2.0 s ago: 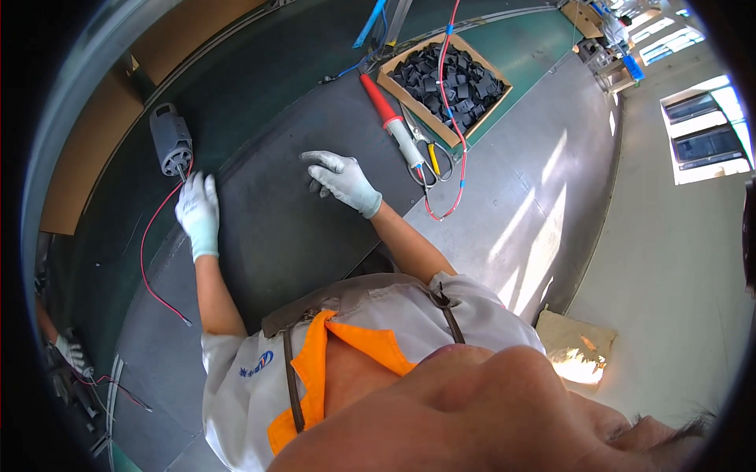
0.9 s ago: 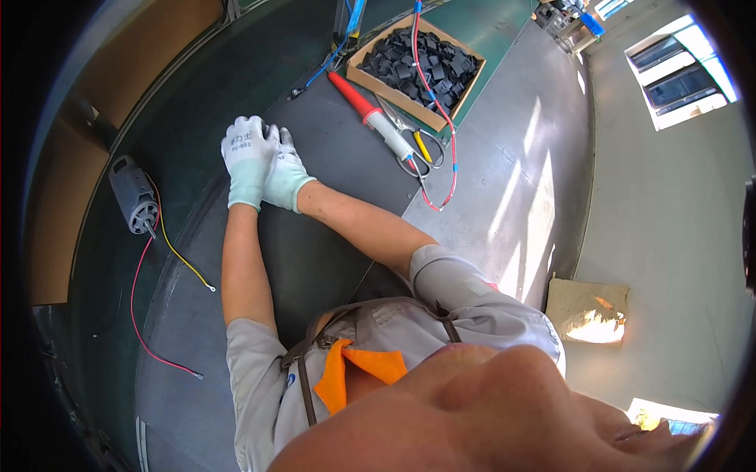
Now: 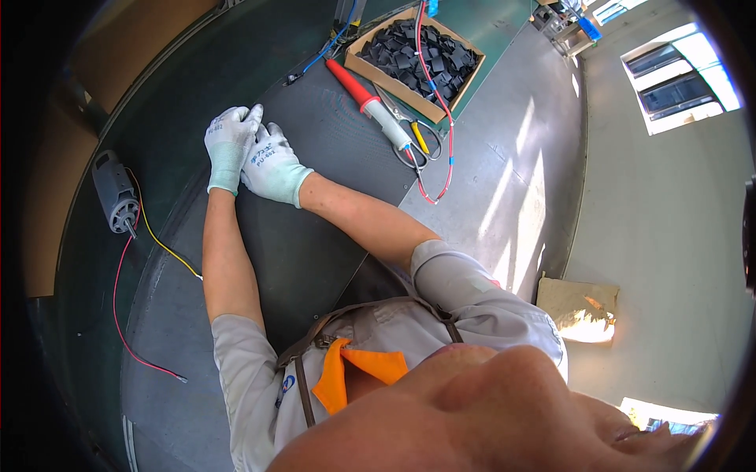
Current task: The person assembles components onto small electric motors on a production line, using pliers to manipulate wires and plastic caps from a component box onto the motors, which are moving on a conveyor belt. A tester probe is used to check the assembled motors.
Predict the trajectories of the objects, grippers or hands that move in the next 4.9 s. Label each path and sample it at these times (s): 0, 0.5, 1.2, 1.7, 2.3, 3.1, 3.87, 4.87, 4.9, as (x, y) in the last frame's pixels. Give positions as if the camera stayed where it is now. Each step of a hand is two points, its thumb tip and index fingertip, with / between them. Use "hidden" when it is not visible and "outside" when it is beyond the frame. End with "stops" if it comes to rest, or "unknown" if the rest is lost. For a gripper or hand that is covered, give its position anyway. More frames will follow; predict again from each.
left hand: (258, 107)/(245, 126) (245, 104)/(240, 118) (277, 458)/(281, 446) (294, 386)/(293, 394) (283, 373)/(290, 386) (299, 379)/(299, 380) (276, 397)/(274, 391) (278, 412)/(274, 405) (281, 413)/(277, 405)
right hand: (243, 170)/(246, 149) (245, 160)/(246, 145) (241, 146)/(234, 132) (250, 137)/(242, 122) (260, 152)/(254, 135) (264, 138)/(259, 123) (264, 133)/(258, 118) (258, 142)/(251, 126) (251, 154)/(243, 138)

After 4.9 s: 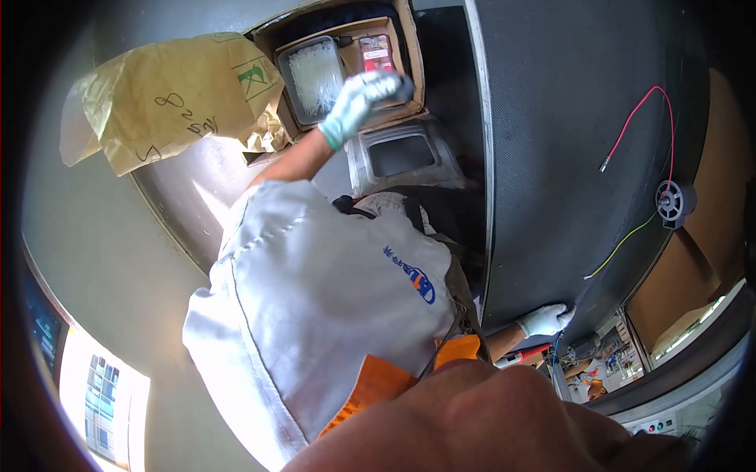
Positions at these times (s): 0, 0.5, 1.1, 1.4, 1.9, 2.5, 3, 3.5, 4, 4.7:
left hand: (394, 85)/(401, 80) (482, 236)/(492, 232) (474, 252)/(486, 254) (405, 135)/(414, 141) (384, 130)/(390, 134) (392, 139)/(394, 141) (391, 144)/(393, 147) (389, 137)/(391, 140) (388, 136)/(391, 139) (569, 309)/(561, 289)
right hand: (568, 306)/(576, 304) (472, 263)/(479, 247) (527, 284)/(556, 290) (559, 332)/(569, 338) (555, 335)/(563, 330) (563, 299)/(572, 294) (557, 314)/(564, 310) unknown

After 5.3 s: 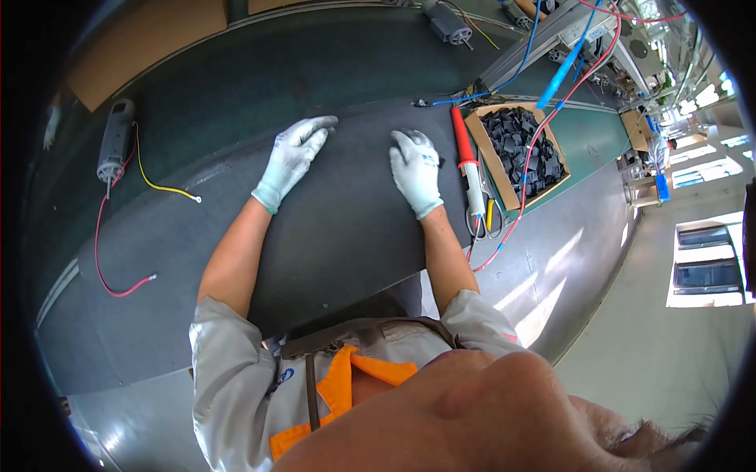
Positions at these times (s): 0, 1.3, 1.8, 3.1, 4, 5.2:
grey electric motor with wires: (448, 24) (399, 52) (321, 199) (338, 215) (343, 208) (343, 210)
black plastic cap: hidden hidden hidden (363, 186) (352, 171) (347, 175)
left hand: (327, 134)/(335, 122) (331, 125)/(330, 104) (279, 126)/(304, 128) (334, 159)/(342, 154) (333, 153)/(344, 150) (340, 164)/(340, 158)
right hand: (395, 150)/(397, 134) (390, 77)/(418, 56) (406, 211)/(405, 189) (365, 167)/(358, 162) (369, 172)/(363, 165) (354, 175)/(342, 161)

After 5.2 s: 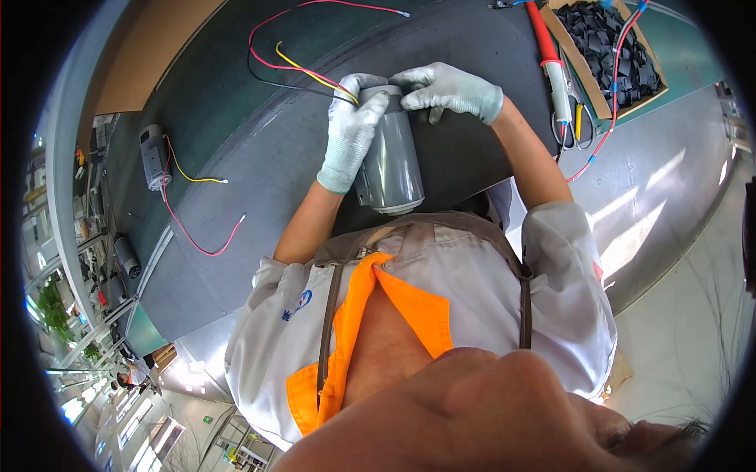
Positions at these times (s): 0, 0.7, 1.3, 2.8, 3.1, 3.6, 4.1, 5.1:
grey electric motor with wires: (389, 151) (397, 153) (396, 142) (406, 137) (406, 138) (409, 131) (414, 123) (374, 54)
black plastic cap: (396, 103) (382, 91) hidden hidden hidden hidden hidden hidden
left hand: (381, 95)/(382, 87) (381, 98)/(375, 81) (384, 106)/(378, 89) (383, 79)/(399, 68) (388, 79)/(405, 68) (405, 81)/(415, 69) (405, 80)/(410, 69) (404, 83)/(396, 54)
right hand: (399, 105)/(390, 85) (388, 100)/(378, 82) (394, 101)/(384, 84) (530, 50)/(528, 32) (432, 85)/(425, 51) (425, 80)/(417, 58) (423, 90)/(419, 78) (464, 77)/(463, 60)

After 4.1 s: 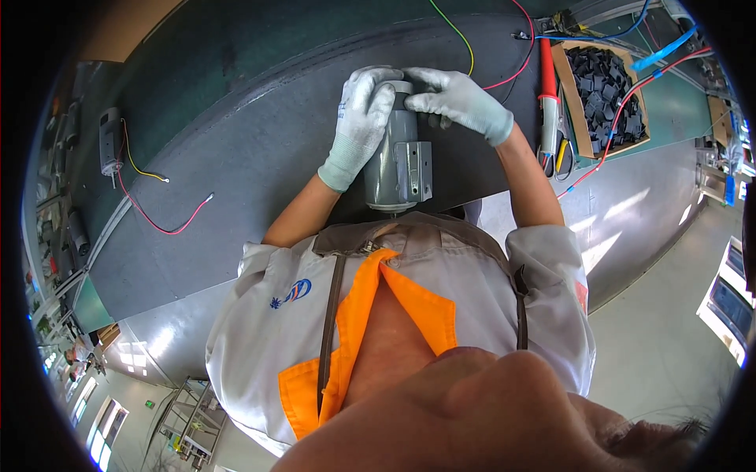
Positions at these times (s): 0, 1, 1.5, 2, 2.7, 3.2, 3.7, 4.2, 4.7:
grey electric motor with wires: (395, 147) (361, 48) (249, 2) stops
blue test lead with black clip: (522, 35) (522, 35) (522, 35) (427, 95) (418, 137) (426, 150) (428, 123) (441, 124) (439, 127)
left hand: (390, 90)/(398, 79) (388, 92)/(387, 60) (317, 96)/(328, 74) (277, 113)/(270, 95) (291, 238)/(300, 223) (363, 118)/(382, 115) (393, 91)/(415, 87) (404, 95)/(422, 86) (410, 109)/(433, 102)
right hand: (406, 103)/(404, 88) (452, 96)/(455, 77) (479, 80)/(485, 64) (455, 97)/(451, 97) (415, 144)/(406, 135) (437, 151)/(431, 102) (448, 129)/(449, 85) (463, 130)/(464, 86) (450, 135)/(455, 89)

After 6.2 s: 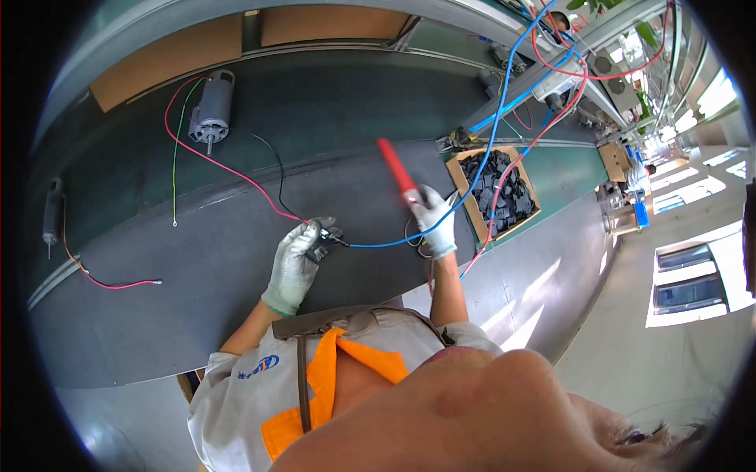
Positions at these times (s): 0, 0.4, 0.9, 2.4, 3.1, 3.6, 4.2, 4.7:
grey electric motor with wires: hidden hidden hidden (512, 104) (471, 93) (426, 83) (329, 99) (292, 125)
red and white tester probe: (409, 191) (453, 201) stops
blue test lead with black clip: (332, 237) (340, 240) (431, 145) stops
left hand: (311, 225)/(327, 221) (296, 217)/(305, 221) (228, 219)/(219, 195) (375, 198)/(380, 172) (371, 202)/(370, 176) (373, 195)/(375, 169) (338, 110)/(318, 90) (291, 130)/(291, 119)
right hand: (412, 199)/(420, 188) (386, 253)/(374, 229) (439, 230)/(448, 222) outside (462, 89)/(472, 85) (457, 112)/(449, 93) (575, 202)/(560, 191) (335, 131)/(347, 96)

